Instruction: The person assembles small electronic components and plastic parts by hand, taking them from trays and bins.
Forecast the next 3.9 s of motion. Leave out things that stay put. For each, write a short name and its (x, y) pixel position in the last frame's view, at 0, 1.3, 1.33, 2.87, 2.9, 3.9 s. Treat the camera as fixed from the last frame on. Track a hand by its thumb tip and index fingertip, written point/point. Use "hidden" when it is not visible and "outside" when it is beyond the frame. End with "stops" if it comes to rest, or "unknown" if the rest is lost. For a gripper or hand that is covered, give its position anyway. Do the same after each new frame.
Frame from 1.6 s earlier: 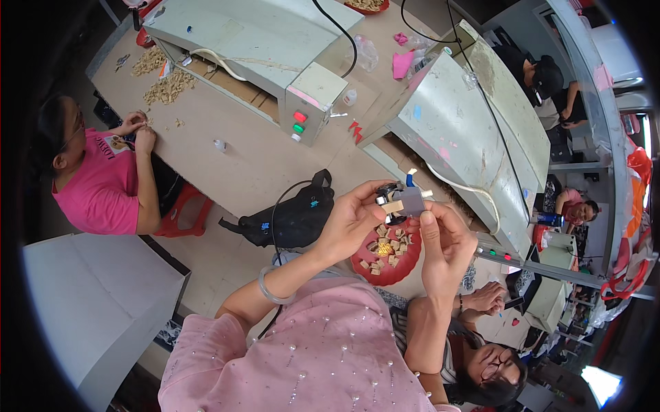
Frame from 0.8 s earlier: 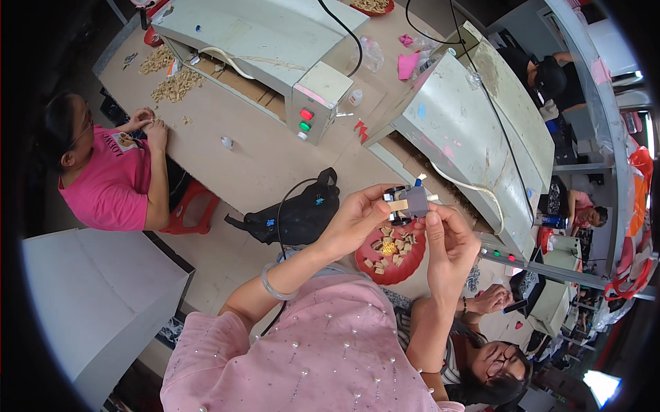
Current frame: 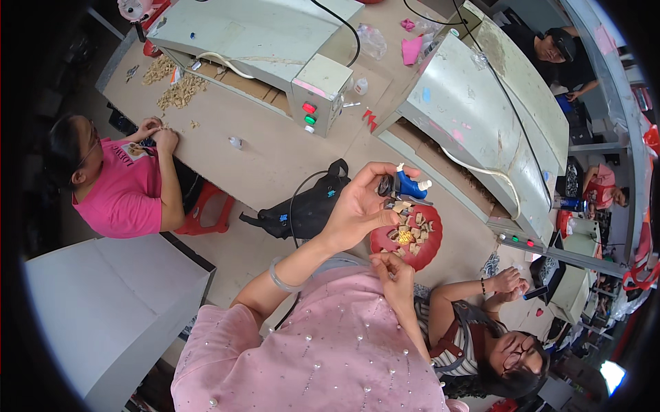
blue and gray wheeled toy figure: (405, 187) (403, 190) (403, 190) (415, 202) (417, 203) (412, 206)
left hand: (400, 221)/(399, 168) (402, 225)/(400, 176) (401, 225)/(399, 176) (398, 209)/(403, 224) (399, 211)/(404, 227) (401, 219)/(417, 212)

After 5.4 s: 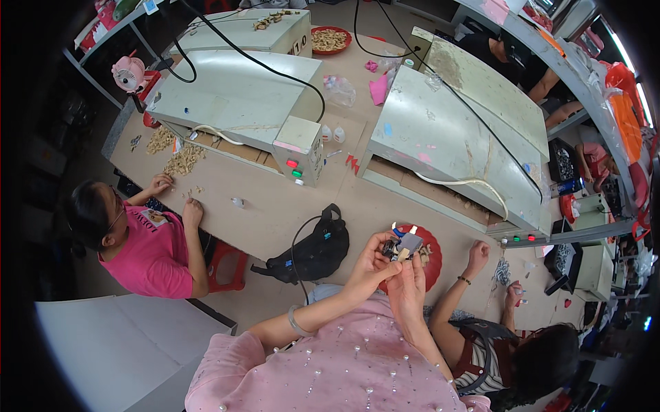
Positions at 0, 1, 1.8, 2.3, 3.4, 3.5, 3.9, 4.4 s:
blue and gray wheeled toy figure: (403, 245) (394, 251) (406, 256) (405, 257) (397, 254) (395, 255) (400, 253) (402, 256)
left hand: (399, 266)/(395, 236) (384, 242)/(384, 241) (394, 267)/(401, 258) (392, 269)/(397, 260) (383, 253)/(381, 249) stops
right hand: (403, 262)/(402, 244) (401, 256)/(395, 242) (401, 266)/(406, 235) (402, 267)/(408, 235) (396, 273)/(412, 237) (395, 275)/(409, 238) (394, 276)/(415, 243) (395, 277)/(416, 248)

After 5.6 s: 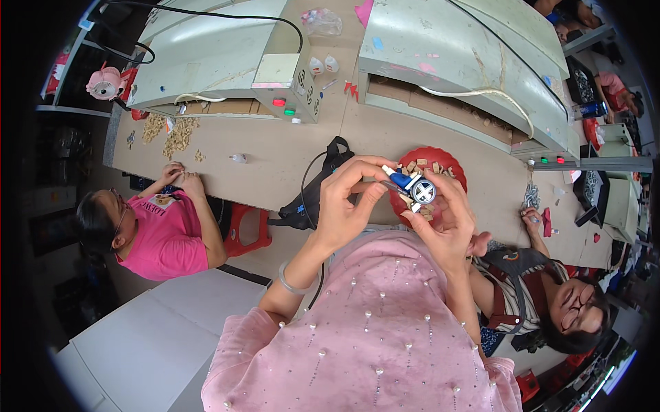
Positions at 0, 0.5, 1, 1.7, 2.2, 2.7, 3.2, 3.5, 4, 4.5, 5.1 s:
blue and gray wheeled toy figure: (411, 187) (440, 191) (462, 209) (440, 227) (439, 232) (436, 228) (431, 226) (439, 223) (431, 215) (483, 176) (483, 176)
left hand: (387, 183)/(386, 178) (394, 187)/(395, 185) (440, 206)/(439, 198) (420, 238)/(426, 199) (418, 242)/(422, 208) (420, 240)/(419, 207) (415, 238)/(412, 205) (417, 230)/(413, 200) (412, 217)/(411, 203) (436, 216)/(438, 196) (405, 213)/(413, 206)
right hand: (407, 212)/(427, 174) (423, 219)/(433, 180) (444, 224)/(442, 198) (418, 228)/(408, 213) (437, 220)/(421, 207) (431, 219)/(416, 209) (432, 219)/(412, 208) (445, 222)/(430, 213) (457, 224)/(451, 220) (455, 196)/(459, 183) (490, 159)/(491, 159)

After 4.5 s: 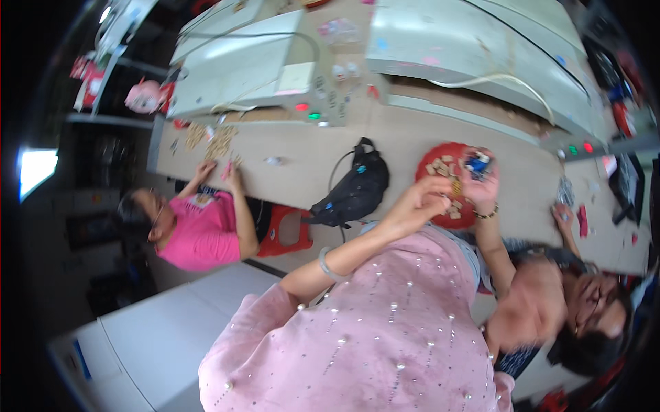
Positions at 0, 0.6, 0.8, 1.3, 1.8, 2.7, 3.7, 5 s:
left hand: (446, 203)/(449, 184) (417, 202)/(425, 195) (419, 197)/(427, 193) (399, 193)/(404, 188) (365, 126)/(355, 146) (398, 181)/(394, 194) (389, 168)/(388, 186) (451, 178)/(459, 154)
right hand: (472, 185)/(476, 172) (509, 146)/(508, 145) (509, 147)/(502, 138) (523, 161)/(518, 137) (433, 148)/(422, 172) (450, 193)/(443, 201) (451, 181)/(443, 192) (463, 193)/(476, 175)

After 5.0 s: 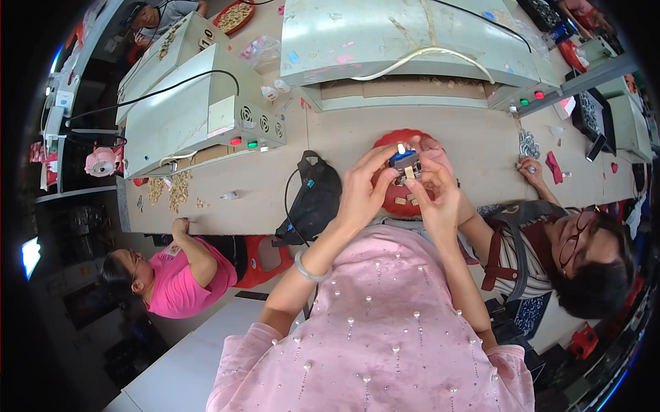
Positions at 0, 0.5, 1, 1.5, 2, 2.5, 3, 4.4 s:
blue and gray wheeled toy figure: (404, 166) (372, 186) (372, 199) (368, 202) (374, 202) (378, 206) (372, 202) (370, 214)
left hand: (392, 174)/(394, 147) (374, 199)/(370, 166) (371, 209)/(374, 179) (369, 216)/(371, 182) (384, 227)/(366, 170) (387, 237)/(374, 189) (390, 240)/(372, 198) (387, 246)/(364, 199)
right hand: (409, 185)/(420, 163) (395, 197)/(401, 177) (390, 200)/(391, 196) (384, 203)/(389, 202) (404, 195)/(402, 193) (401, 209)/(406, 198) (400, 197)/(398, 190) (393, 195)/(391, 198)

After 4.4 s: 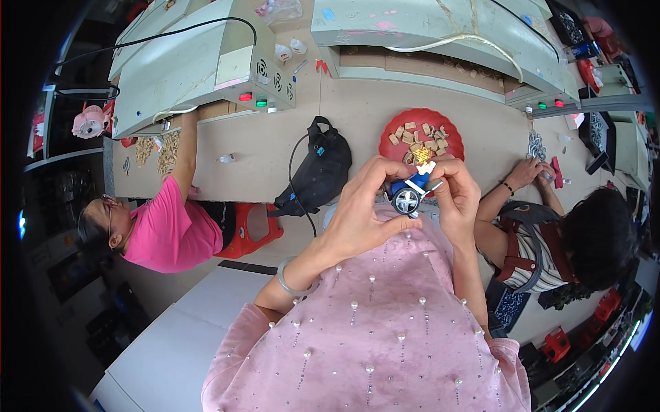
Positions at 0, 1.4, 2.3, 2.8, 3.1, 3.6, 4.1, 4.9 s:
blue and gray wheeled toy figure: (411, 192) (397, 168) (396, 170) (396, 171) (400, 175) (402, 183) (408, 187) (412, 186)
left hand: (423, 228)/(406, 175) (403, 195)/(391, 168) (373, 160)/(391, 182) (368, 160)/(390, 184) (385, 169)/(383, 175) (385, 175)/(393, 163) (385, 172)/(412, 185) (387, 170)/(415, 196)
right hand: (436, 175)/(430, 177) (421, 181)/(421, 179) (426, 169)/(418, 188) (427, 171)/(424, 190) (430, 174)/(430, 189) (438, 172)/(427, 182) (433, 168)/(428, 164) (435, 167)/(431, 167)

